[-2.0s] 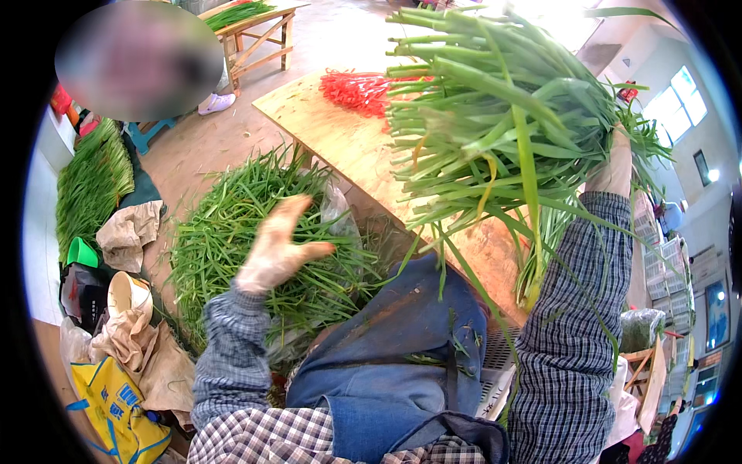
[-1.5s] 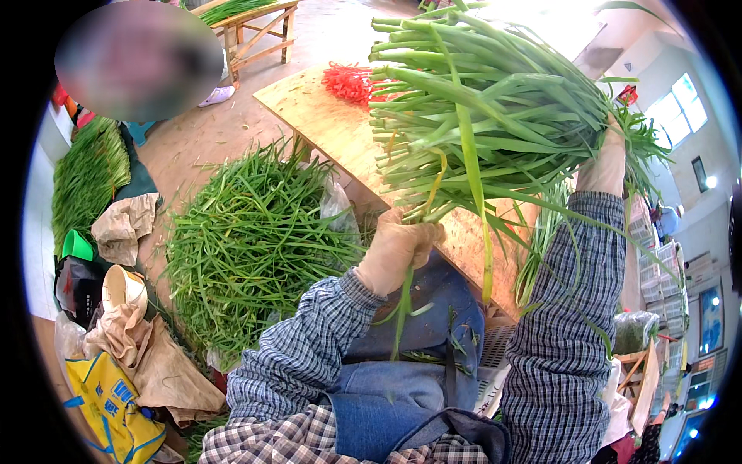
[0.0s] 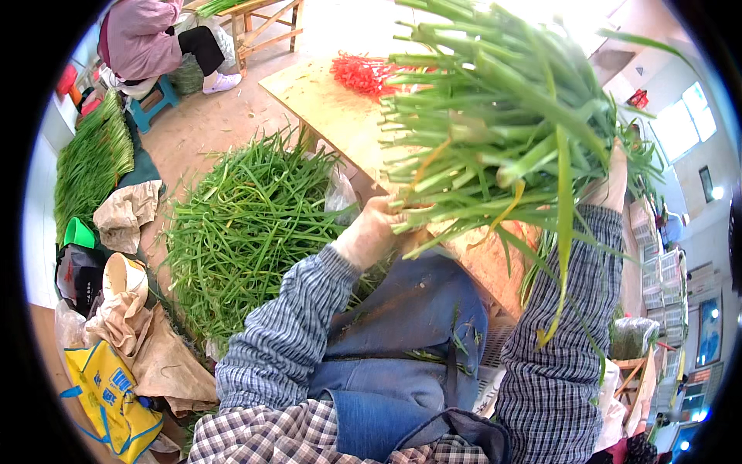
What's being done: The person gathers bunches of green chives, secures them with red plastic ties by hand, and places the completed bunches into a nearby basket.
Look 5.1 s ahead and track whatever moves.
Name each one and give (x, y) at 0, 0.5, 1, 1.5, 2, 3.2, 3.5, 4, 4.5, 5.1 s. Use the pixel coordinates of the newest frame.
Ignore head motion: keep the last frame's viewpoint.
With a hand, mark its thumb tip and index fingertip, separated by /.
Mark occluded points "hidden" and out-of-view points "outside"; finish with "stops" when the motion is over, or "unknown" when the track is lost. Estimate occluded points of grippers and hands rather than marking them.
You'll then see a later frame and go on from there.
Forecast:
bunch of green chives: (516, 125) (510, 158) (499, 166) (500, 172) (514, 182) (502, 181) (498, 176) (511, 185) (515, 195) (510, 175)
left hand: (415, 231)/(430, 215) (430, 255)/(367, 147) (360, 197)/(364, 186) (420, 200)/(400, 168) (260, 213)/(263, 193) (459, 200)/(452, 185) (431, 193)/(430, 191) (232, 205)/(244, 175) (407, 194)/(416, 178) (278, 182)/(283, 173)
right hand: (612, 127)/(595, 115) (609, 159)/(596, 147) (592, 150)/(583, 150) (590, 152)/(587, 152) (594, 156)/(590, 158) (594, 150)/(584, 149) (589, 147)/(576, 144) (602, 174)/(588, 162) (603, 168)/(588, 157) (594, 173)/(582, 161)

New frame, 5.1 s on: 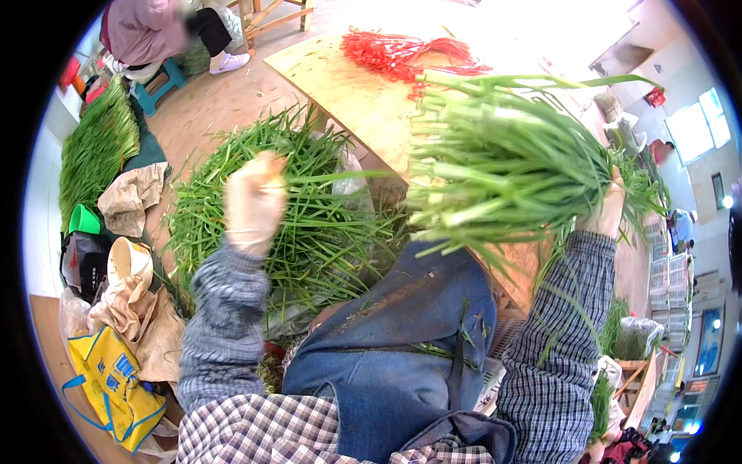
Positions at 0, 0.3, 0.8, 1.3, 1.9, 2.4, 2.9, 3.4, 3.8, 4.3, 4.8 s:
bunch of green chives: (519, 162) (517, 161) (506, 164) (510, 169) (471, 185) (503, 190) (496, 179) (497, 189) (500, 186) (523, 176) (533, 167)
left hand: (276, 166)/(282, 156) (348, 217)/(383, 193) (413, 220)/(445, 199) (432, 214)/(444, 201) (381, 248)/(385, 239) (290, 260)/(297, 223) (432, 254)/(453, 241) (409, 270)/(441, 257) (281, 246)/(293, 227) (410, 236)/(414, 224) (420, 200)/(419, 174)
right hand: (606, 166)/(595, 153) (609, 173)/(596, 156) (595, 152)/(589, 151) (586, 159)/(581, 159) (550, 179)/(551, 174) (563, 177)/(564, 176) (573, 180)/(570, 179) (561, 190)/(566, 186) (579, 181)/(572, 182) (597, 188)/(583, 176) (608, 183)/(599, 169)

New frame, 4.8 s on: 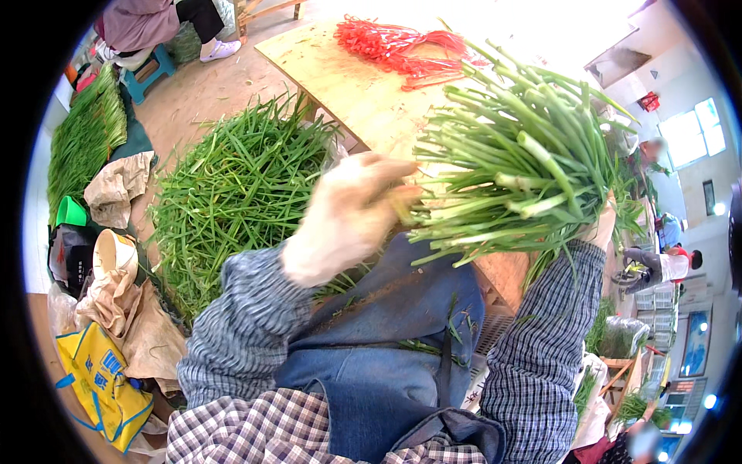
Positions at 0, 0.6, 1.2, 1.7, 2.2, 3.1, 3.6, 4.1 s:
bunch of green chives: (527, 165) (527, 169) (534, 167) (528, 166) (520, 158) (508, 160) (509, 182) (508, 178)
left hand: (413, 196)/(413, 168) (214, 198)/(219, 186) (277, 179)/(287, 172) (440, 188)/(450, 184) (158, 198)/(158, 177) (444, 194)/(464, 168) (257, 204)/(270, 188) (467, 232)/(470, 205)
right hand: (604, 186)/(594, 170) (607, 188)/(595, 171) (597, 191)/(594, 176) (598, 181)/(588, 164) (590, 187)/(582, 173) (587, 186)/(575, 169) (593, 190)/(580, 175) (590, 184)/(577, 170)

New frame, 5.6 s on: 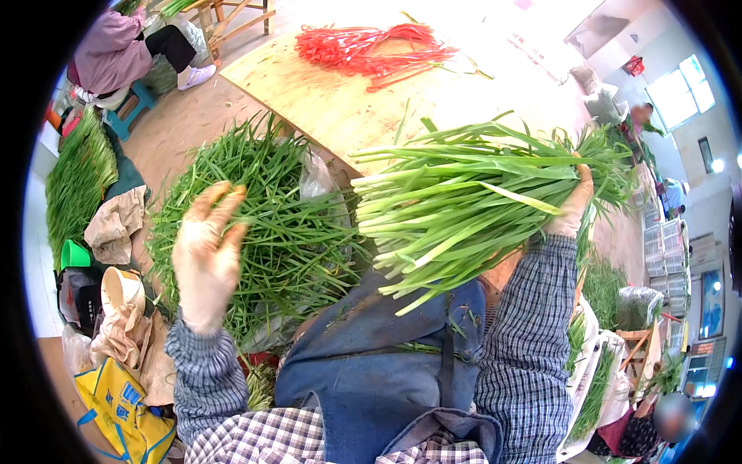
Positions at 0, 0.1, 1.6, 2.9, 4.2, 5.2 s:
bunch of green chives: (487, 200) (489, 202) (485, 202) (494, 214) (512, 256) (525, 261)
left hand: (235, 220)/(238, 192) (268, 231)/(274, 200) (415, 188)/(419, 184) (238, 240)/(238, 219) (269, 290)/(278, 278) (394, 298)/(407, 286)
right hand: (577, 161)/(562, 149) (580, 161)/(564, 149) (575, 150)/(564, 145) (599, 164)/(593, 159) (617, 202)/(607, 202) (635, 213)/(624, 189)

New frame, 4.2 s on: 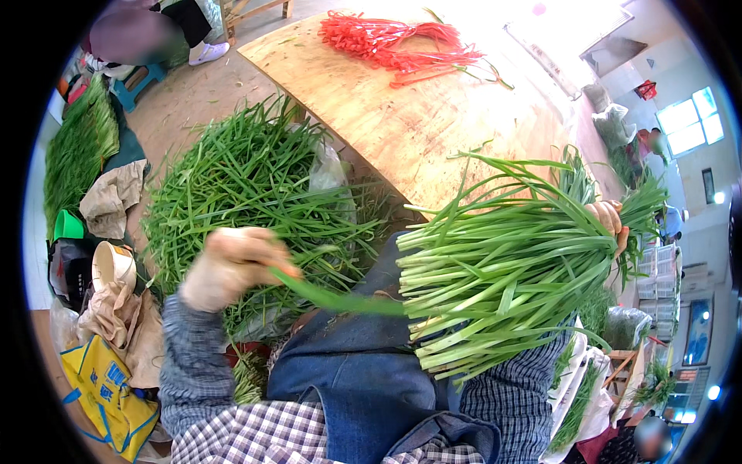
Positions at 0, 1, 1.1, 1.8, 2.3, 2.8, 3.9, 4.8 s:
bunch of green chives: (522, 269) (536, 277) (536, 277) (525, 281) (527, 279) (523, 275) (517, 258) (516, 251)
left hand: (277, 283)/(288, 272) (410, 304)/(424, 293) (362, 309)/(376, 300) (479, 201)/(488, 159) (470, 207)/(477, 188) (445, 210)/(448, 207) (261, 244)/(267, 219) (325, 283)/(333, 229)
right hand: (629, 229)/(620, 227) (647, 243)/(640, 219) (648, 245)/(642, 220) (645, 244)/(640, 215) (643, 244)/(638, 214) (644, 239)/(638, 207) (623, 213)/(617, 192) (613, 210)/(604, 205)

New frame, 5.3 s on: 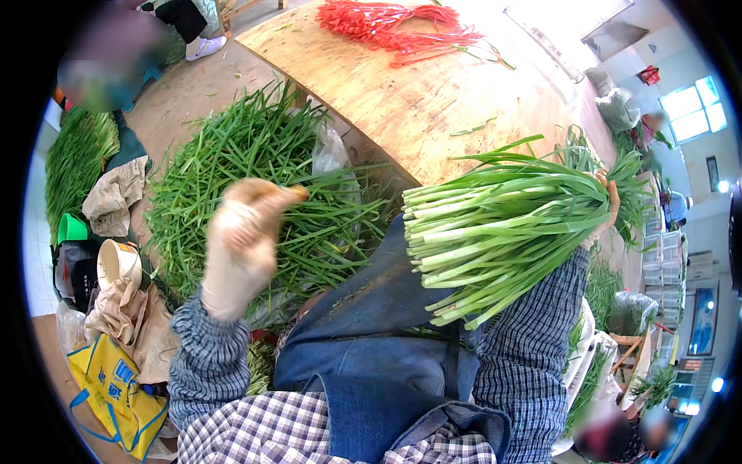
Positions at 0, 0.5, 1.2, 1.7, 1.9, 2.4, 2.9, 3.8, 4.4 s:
bunch of green chives: (519, 223) (516, 223) (532, 213) (523, 215) (522, 214) (521, 211) (524, 212) (523, 212) (511, 207)
left hand: (287, 221)/(301, 203) (427, 234)/(425, 219) (461, 220)/(468, 200) (468, 243)/(473, 212) (445, 241)/(447, 219) (381, 232)/(390, 199) (444, 213)/(450, 199) (385, 267)/(402, 255) (395, 245)/(429, 218)
right hand: (608, 184)/(600, 175) (603, 187)/(593, 177) (611, 194)/(603, 185) (609, 186)/(599, 179) (609, 186)/(599, 176) (609, 186)/(598, 175) (609, 186)/(601, 174) (609, 185)/(598, 174) (593, 178)/(582, 172)

